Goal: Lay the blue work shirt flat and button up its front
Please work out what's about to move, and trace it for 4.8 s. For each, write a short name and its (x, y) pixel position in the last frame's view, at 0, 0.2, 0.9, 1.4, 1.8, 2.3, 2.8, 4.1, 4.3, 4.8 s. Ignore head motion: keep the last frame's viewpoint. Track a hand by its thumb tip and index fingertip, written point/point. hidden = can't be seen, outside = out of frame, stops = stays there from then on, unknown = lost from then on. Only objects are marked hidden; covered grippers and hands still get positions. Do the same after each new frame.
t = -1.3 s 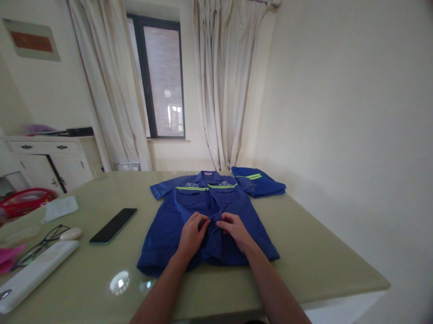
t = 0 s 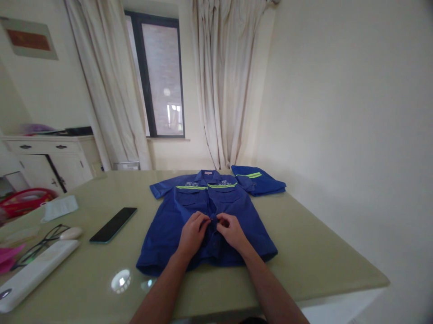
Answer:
blue short-sleeved work shirt: (210, 208) (210, 208) (211, 207) (211, 207) (210, 207) (210, 208) (209, 220) (212, 226) stops
left hand: (209, 220)/(211, 222) (209, 223)/(212, 224) (210, 224)/(213, 226) (210, 223)/(215, 223) (211, 223)/(211, 224) (211, 223)/(214, 228) (150, 269)/(159, 252) (208, 220)/(210, 219) (206, 218)/(206, 223) (206, 220)/(208, 223)
right hand: (217, 226)/(214, 221) (216, 229)/(212, 223) (215, 221)/(216, 226) (216, 225)/(214, 225) (215, 223)/(215, 226) (216, 223)/(213, 227) (259, 254)/(257, 239) (218, 212)/(216, 211) (213, 217)/(214, 218) (214, 219)/(211, 217)

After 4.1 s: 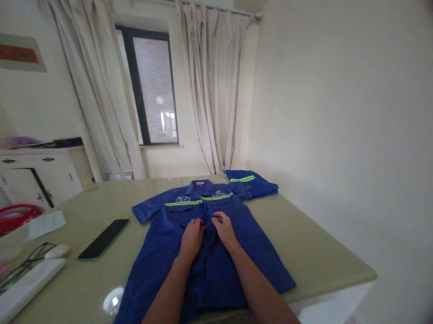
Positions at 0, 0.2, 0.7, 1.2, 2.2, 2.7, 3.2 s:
blue short-sleeved work shirt: (206, 233) (205, 236) (204, 236) (204, 237) (203, 236) (203, 237) (201, 242)
left hand: (203, 227)/(205, 227) (200, 226)/(201, 230) (200, 228)/(202, 230) (200, 230)/(205, 230) (201, 226)/(202, 229) (199, 228)/(203, 230) (195, 248)/(195, 232)
right hand: (212, 219)/(211, 217) (207, 224)/(208, 225) (208, 226)/(205, 224) (207, 227)/(204, 223) (207, 226)/(205, 227) (212, 227)/(205, 223) unknown

